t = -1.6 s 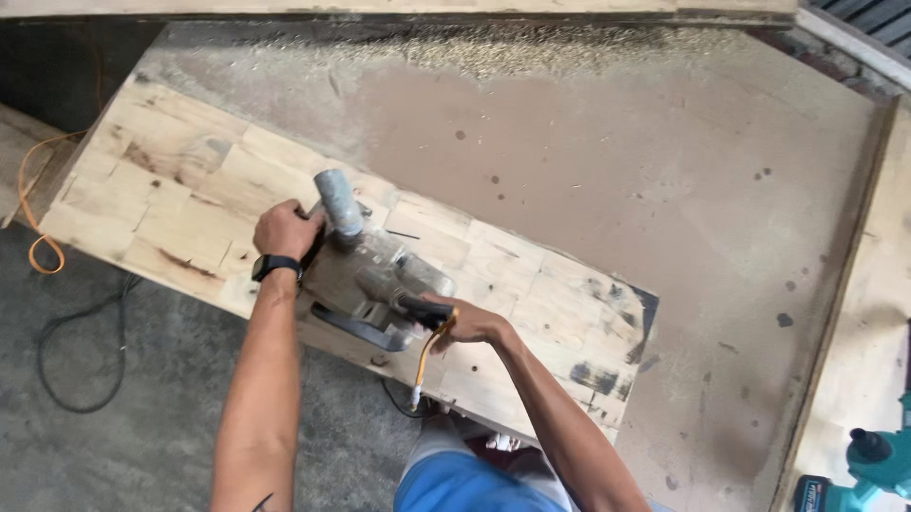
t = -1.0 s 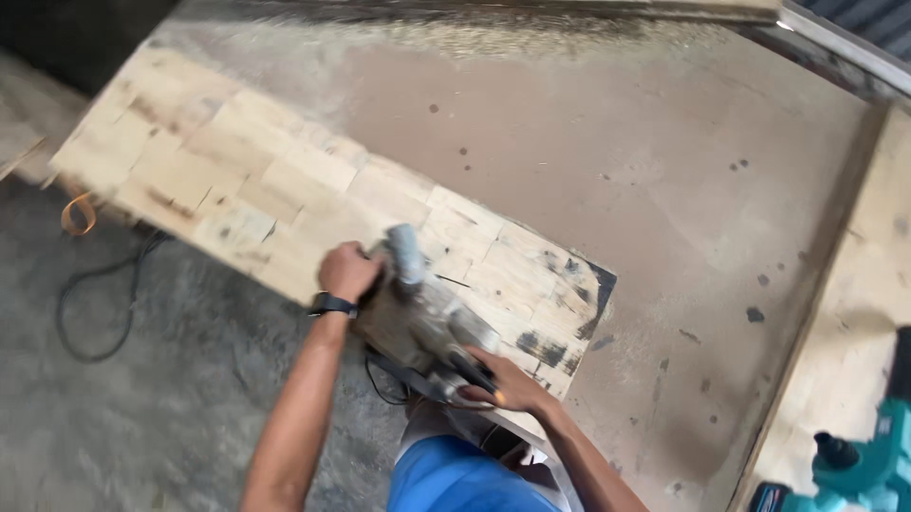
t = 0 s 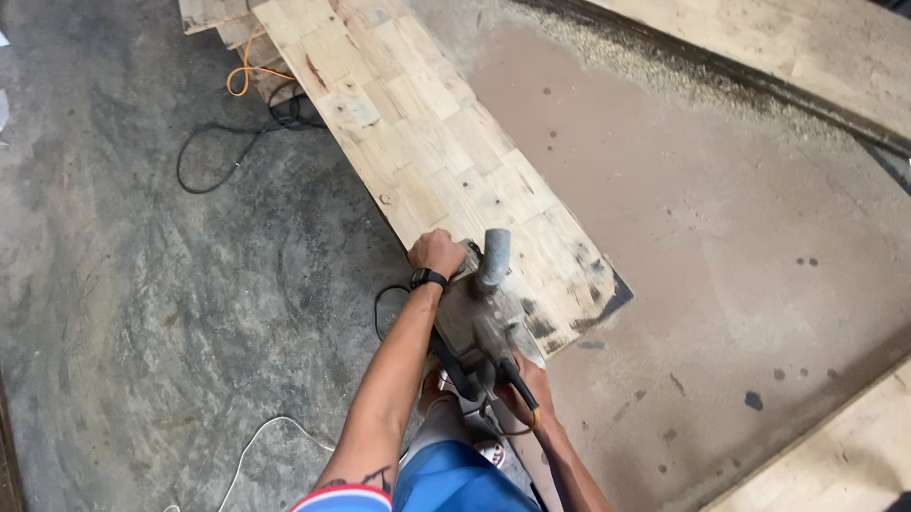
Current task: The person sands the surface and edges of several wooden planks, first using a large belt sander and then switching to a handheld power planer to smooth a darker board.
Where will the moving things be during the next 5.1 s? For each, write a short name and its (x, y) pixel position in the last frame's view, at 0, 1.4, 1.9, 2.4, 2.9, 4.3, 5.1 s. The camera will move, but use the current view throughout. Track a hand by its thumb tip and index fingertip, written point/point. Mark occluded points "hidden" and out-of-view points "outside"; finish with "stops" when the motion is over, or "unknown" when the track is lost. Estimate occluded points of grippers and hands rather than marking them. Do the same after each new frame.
gray belt sander: (483, 327) (325, 70) (324, 84) (362, 130) (391, 130) (467, 107) (376, 117)
left hand: (452, 247)/(449, 255) (295, 34)/(288, 30) (299, 50)/(288, 53) (330, 69)/(330, 79) (364, 74)/(359, 79) (456, 56)/(450, 54) (350, 64)/(344, 68)
right hand: (495, 380)/(505, 375) (334, 96)/(344, 95) (333, 120)/(341, 116) (370, 176)/(383, 176) (396, 170)/(406, 170) (464, 153)/(477, 150) (381, 165)/(389, 158)

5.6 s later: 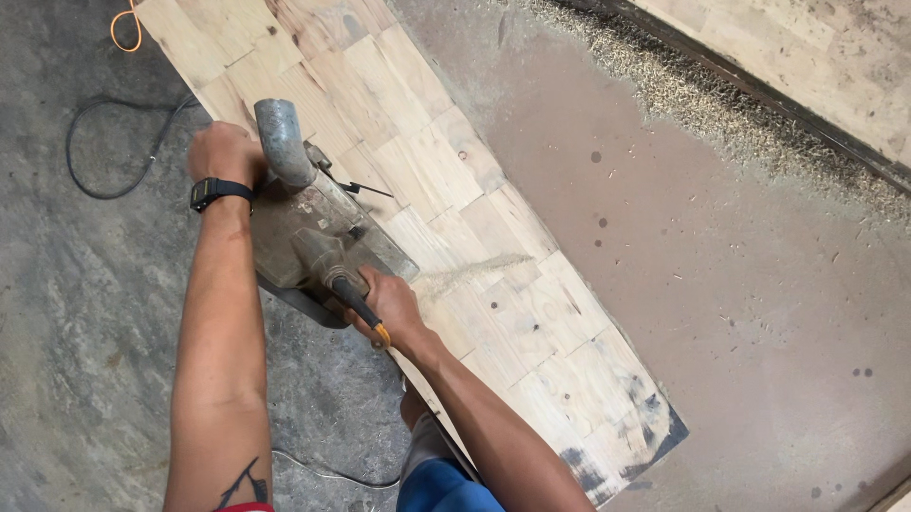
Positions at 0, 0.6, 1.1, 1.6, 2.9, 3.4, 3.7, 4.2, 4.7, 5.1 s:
gray belt sander: (317, 235) (415, 347) (367, 316) (281, 189) (490, 457) (563, 493) (606, 474) (698, 441) (689, 425) (655, 472)
left hand: (251, 148)/(253, 149) (362, 268)/(356, 262) (308, 233)/(302, 228) (189, 94)/(194, 105) (468, 385)/(460, 383) (540, 413)/(536, 414) (598, 403)/(591, 404) (689, 353)/(681, 358) (682, 331)/(684, 348) (667, 402)/(649, 389)
right hand: (345, 314)/(358, 291) (450, 429)/(445, 404) (390, 390)/(397, 372) (314, 266)/(320, 250) outside/(507, 490) outside outside outside (680, 509)/(698, 505) outside

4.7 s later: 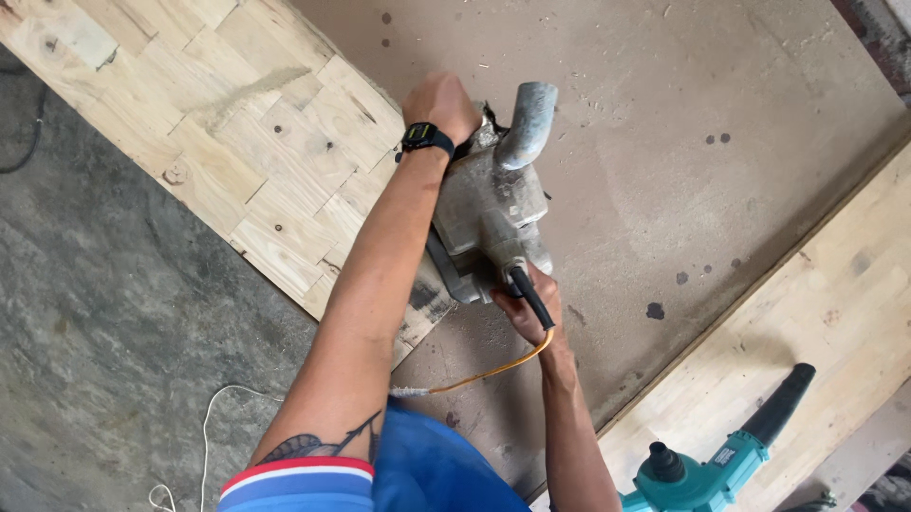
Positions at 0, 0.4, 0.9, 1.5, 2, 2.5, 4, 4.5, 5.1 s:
gray belt sander: (490, 208) (461, 262) (404, 314) (346, 318) (412, 283) (500, 236) (371, 301) (299, 247) (337, 267)
left hand: (469, 110)/(466, 123) (444, 177)/(433, 173) (371, 224)/(370, 226) (292, 228)/(303, 236) (376, 191)/(377, 197) (484, 140)/(478, 154) (333, 208)/(334, 214) (228, 154)/(240, 157) (279, 174)/(287, 177)
right hand: (495, 296)/(512, 288) (459, 345)/(469, 330) (418, 386)/(430, 367) (378, 371)/(376, 360) (432, 342)/(431, 342) (500, 326)/(514, 319) (383, 358)/(393, 352) (335, 312)/(338, 305) (367, 340)/(383, 320)

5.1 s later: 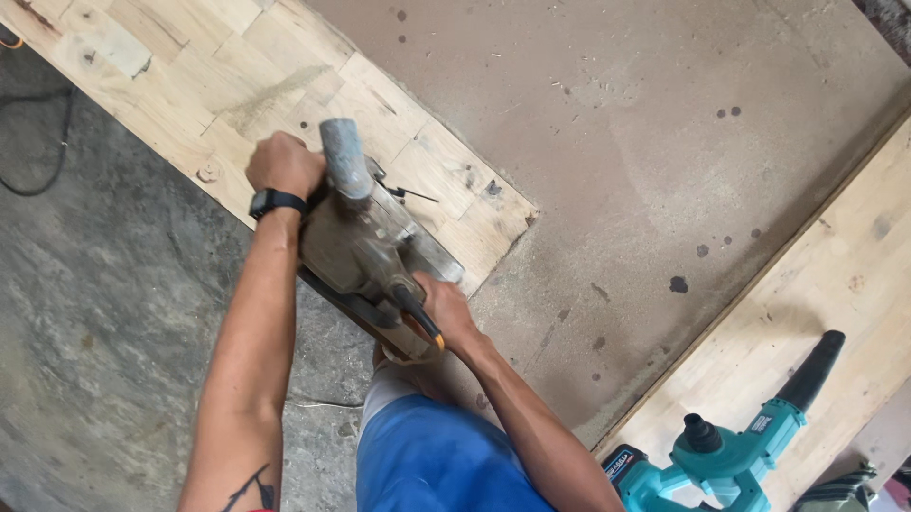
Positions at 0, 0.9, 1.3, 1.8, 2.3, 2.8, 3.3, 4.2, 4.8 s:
gray belt sander: (367, 247) (375, 264) (335, 253) (400, 213) (483, 181) (480, 221) (425, 267) (394, 284) (492, 222)
left hand: (311, 157)/(317, 161) (324, 178)/(320, 182) (268, 169)/(282, 173) (354, 121)/(350, 124) (446, 91)/(441, 100) (453, 131)/(445, 134) (397, 185)/(387, 183) (344, 197)/(347, 202) (463, 127)/(455, 128)
right hand: (398, 318)/(412, 300) (405, 334)/(411, 308) (373, 307)/(374, 299) (427, 280)/(429, 272) (502, 264)/(509, 252) (492, 302)/(501, 292) (437, 341)/(454, 324) (427, 334)/(419, 329) (494, 297)/(503, 280)

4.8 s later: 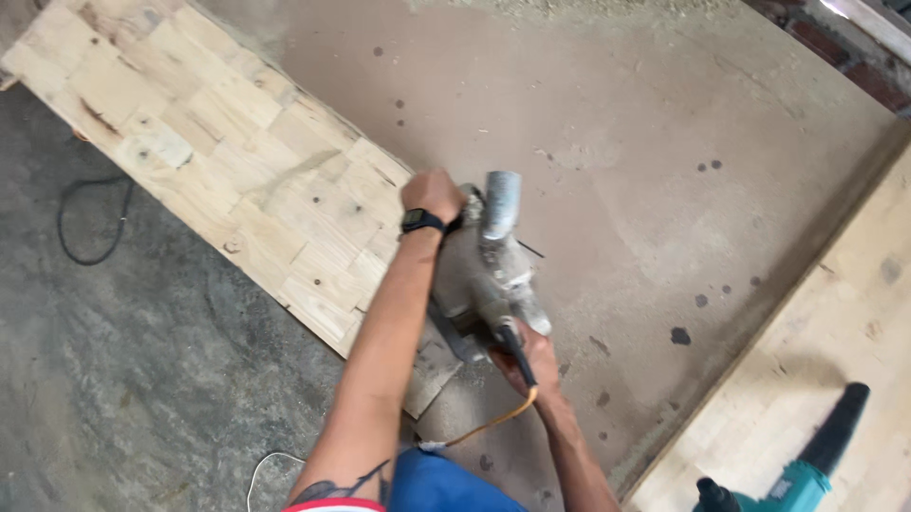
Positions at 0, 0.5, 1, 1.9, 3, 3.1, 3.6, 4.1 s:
gray belt sander: (484, 277) (495, 270) (451, 308) (342, 341) (412, 337) (412, 319) (421, 233) (497, 252)
left hand: (452, 193)/(446, 193) (464, 180)/(463, 194) (422, 231)/(412, 226) (278, 270)/(290, 282) (358, 265)/(360, 265) (362, 248)/(362, 249) (390, 160)/(369, 168) (454, 171)/(450, 174)
right hand: (490, 350)/(499, 333) (499, 346)/(511, 335) (466, 383)/(474, 369) (376, 396)/(379, 387) (452, 401)/(458, 384) (450, 387)/(456, 372) (463, 301)/(459, 290) (526, 323)/(540, 315)

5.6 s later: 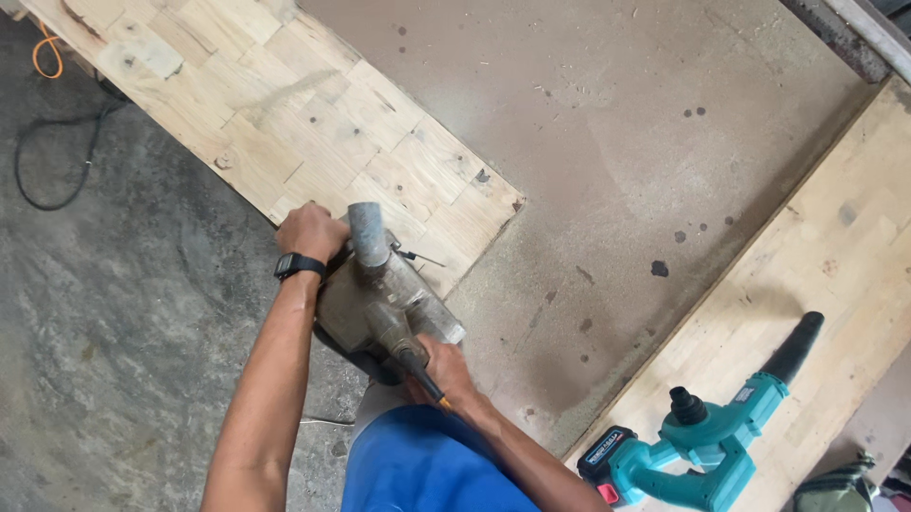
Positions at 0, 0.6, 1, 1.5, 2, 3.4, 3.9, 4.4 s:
gray belt sander: (382, 304) (412, 290) (482, 235) (516, 208) (471, 249) (352, 239) (519, 304) (640, 257)
left hand: (334, 227)/(339, 232) (370, 213)/(374, 218) (449, 150)/(445, 156) (490, 120)/(486, 125) (443, 162)/(433, 169) (321, 152)/(303, 179) (492, 208)/(481, 227) (614, 169)/(598, 180)
right hand: (410, 356)/(410, 354) (440, 348)/(444, 341) (498, 308)/(506, 297) (526, 281)/(537, 272) (483, 321)/(493, 311) (377, 301)/(382, 288) (544, 381)/(550, 346) (619, 332)/(641, 309)

